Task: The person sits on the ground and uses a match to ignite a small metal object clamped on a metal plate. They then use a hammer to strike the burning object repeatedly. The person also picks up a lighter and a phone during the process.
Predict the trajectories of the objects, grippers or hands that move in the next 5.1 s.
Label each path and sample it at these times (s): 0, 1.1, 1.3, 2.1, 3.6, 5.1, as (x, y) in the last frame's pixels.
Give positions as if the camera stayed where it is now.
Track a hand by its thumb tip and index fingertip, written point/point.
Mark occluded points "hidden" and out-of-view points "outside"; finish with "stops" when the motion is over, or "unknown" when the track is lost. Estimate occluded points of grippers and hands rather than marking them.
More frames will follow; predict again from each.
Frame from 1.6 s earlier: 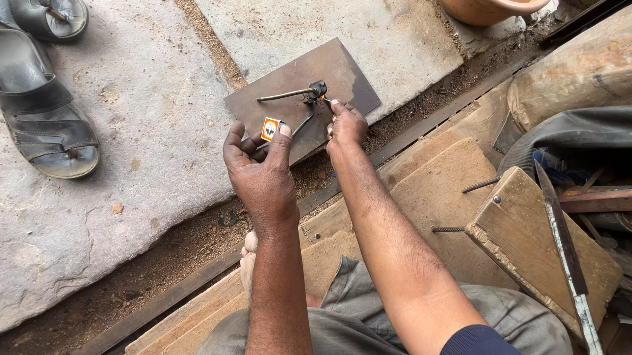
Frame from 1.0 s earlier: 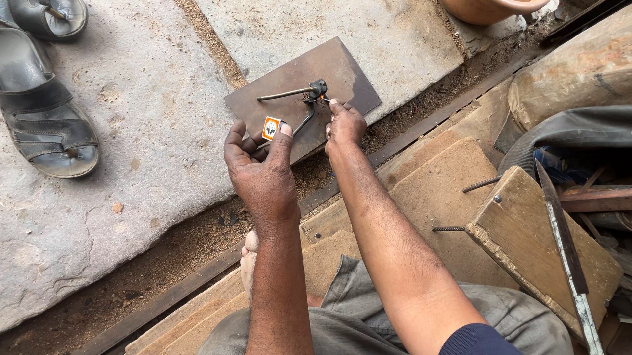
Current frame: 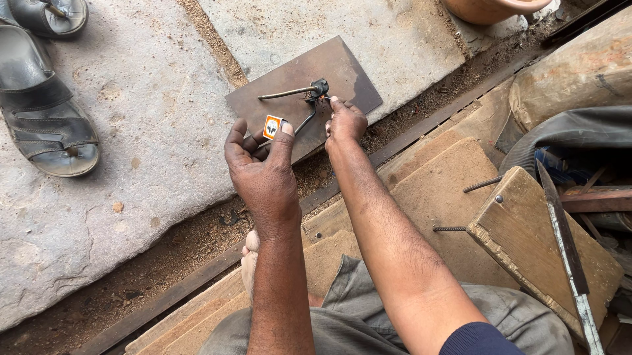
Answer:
orange matchbox with matches: (273, 126) (272, 126) (271, 127) (291, 131) (288, 127) (287, 125)
left hand: (286, 129)/(246, 120) (286, 129)/(244, 120) (285, 129)/(244, 120) (305, 135)/(265, 123) (303, 131)/(262, 120) (302, 130)/(262, 118)

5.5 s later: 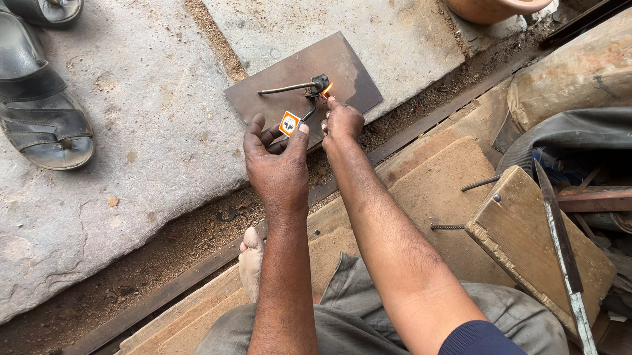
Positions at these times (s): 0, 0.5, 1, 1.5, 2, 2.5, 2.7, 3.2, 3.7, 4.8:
left hand: (304, 129)/(262, 117) (303, 128)/(261, 117) (303, 128)/(261, 116) (302, 128)/(260, 116) (302, 129)/(261, 117) (302, 130)/(261, 117) (301, 129)/(260, 116) (301, 128)/(260, 117) (298, 128)/(258, 117) (291, 245)/(285, 233)
right hand: (331, 100)/(330, 104) (331, 100)/(329, 104) (331, 101)/(330, 104) (332, 101)/(332, 104) (333, 98)/(334, 102) (332, 99)/(334, 103) (332, 99)/(333, 103) (332, 99)/(332, 103) (337, 102)/(338, 106) (376, 103)/(380, 110)

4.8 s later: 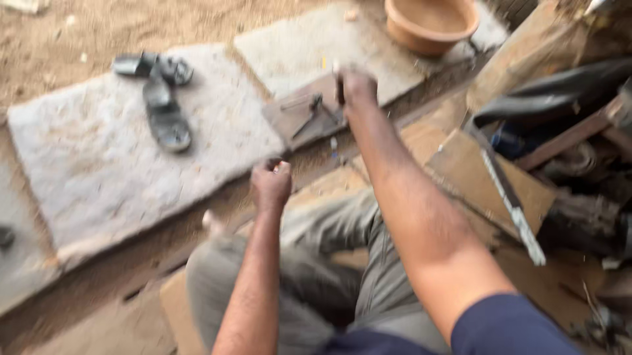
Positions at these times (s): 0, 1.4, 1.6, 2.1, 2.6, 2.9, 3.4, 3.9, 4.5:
orange matchbox with matches: hidden (363, 186) (354, 179) (329, 160) (302, 140) (294, 143) (297, 158) (291, 140) (292, 140)
orange matchbox sleeve: hidden hidden hidden (320, 101) (338, 134) (349, 144) hidden hidden hidden
white cardboard matchbox tray: hidden hidden hidden (316, 104) (321, 136) (313, 137) (308, 140) (345, 93) (338, 95)
left hand: (284, 163)/(281, 161) (361, 190)/(358, 175) (357, 181)/(350, 168) (305, 139)/(308, 142) (309, 129)/(307, 137) (304, 133)/(302, 143) (298, 135)/(301, 145) (303, 129)/(298, 140) (304, 129)/(299, 139)
right hand: (338, 64)/(341, 68) (344, 17)/(349, 23) outside (325, 88)/(325, 92) (341, 120)/(343, 125) (341, 129)/(341, 124) (312, 142)/(312, 137) (348, 95)/(352, 93) (344, 96)/(346, 94)

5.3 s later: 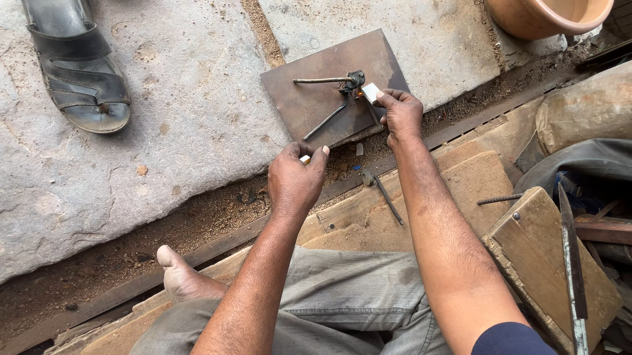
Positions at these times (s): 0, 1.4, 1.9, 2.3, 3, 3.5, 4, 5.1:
right hand: (379, 96)/(383, 93) (378, 96)/(382, 93) (379, 96)/(383, 92) (380, 95)/(384, 92) (383, 95)/(386, 91) (380, 97)/(385, 93) (382, 97)/(384, 90) (386, 85)/(387, 92)

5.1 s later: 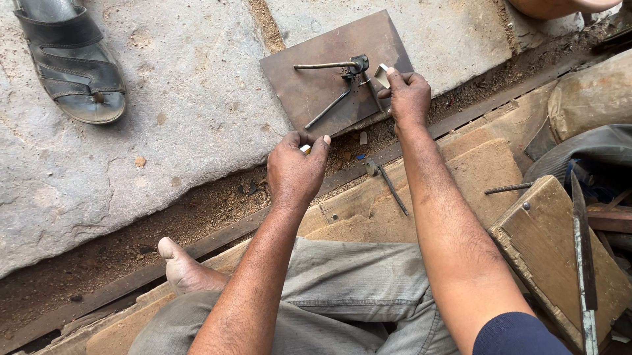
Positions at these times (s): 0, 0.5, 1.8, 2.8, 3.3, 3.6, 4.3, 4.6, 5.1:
orange matchbox with matches: (305, 149) (305, 149) (303, 149) (301, 144) (300, 142) (292, 138) (297, 146) (297, 147) (287, 140)
white cardboard matchbox tray: (383, 76) (379, 77) (356, 99) (327, 147) (328, 144) (327, 137) (318, 134) (324, 139) (346, 108)
left hand: (326, 140)/(315, 148) (326, 140)/(313, 147) (324, 137)/(313, 147) (321, 133)/(312, 139) (316, 132)/(313, 137) (315, 126)/(315, 131) (319, 144)/(316, 151) (318, 144)/(318, 145) (310, 130)/(304, 138)
right hand: (391, 71)/(392, 78) (386, 71)/(389, 78) (376, 89)/(379, 88) (340, 157)/(337, 153) (331, 133)/(332, 135) (335, 125)/(333, 129) (326, 136)/(325, 140) (332, 136)/(330, 141) (356, 117)/(354, 119)

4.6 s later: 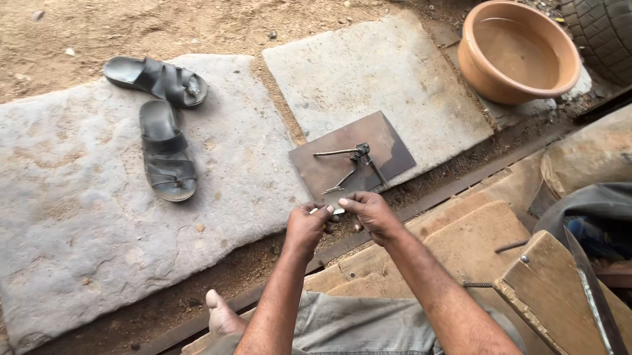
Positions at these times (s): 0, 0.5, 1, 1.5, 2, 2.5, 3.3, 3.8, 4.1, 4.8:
orange matchbox sleeve: hidden hidden hidden hidden (382, 178) (326, 237) stops
white cardboard matchbox tray: (334, 202) (351, 177) (373, 155) (364, 151) (362, 156) stops
left hand: (332, 207)/(332, 208) (324, 196)/(320, 203) (326, 198)/(320, 201) (329, 198)/(320, 201) (319, 199)/(318, 204) (321, 189)/(315, 193) (299, 184)/(301, 200) (308, 189)/(303, 199) (315, 194)/(305, 196) (320, 202)/(313, 191)
right hand: (343, 199)/(342, 204) (363, 183)/(362, 184) (380, 164)/(382, 165) (371, 160)/(372, 161) (383, 167)/(381, 162) (339, 228)/(337, 208) (319, 217)/(324, 213) (330, 204)/(332, 203) (326, 210)/(328, 208) (325, 213)/(334, 214)

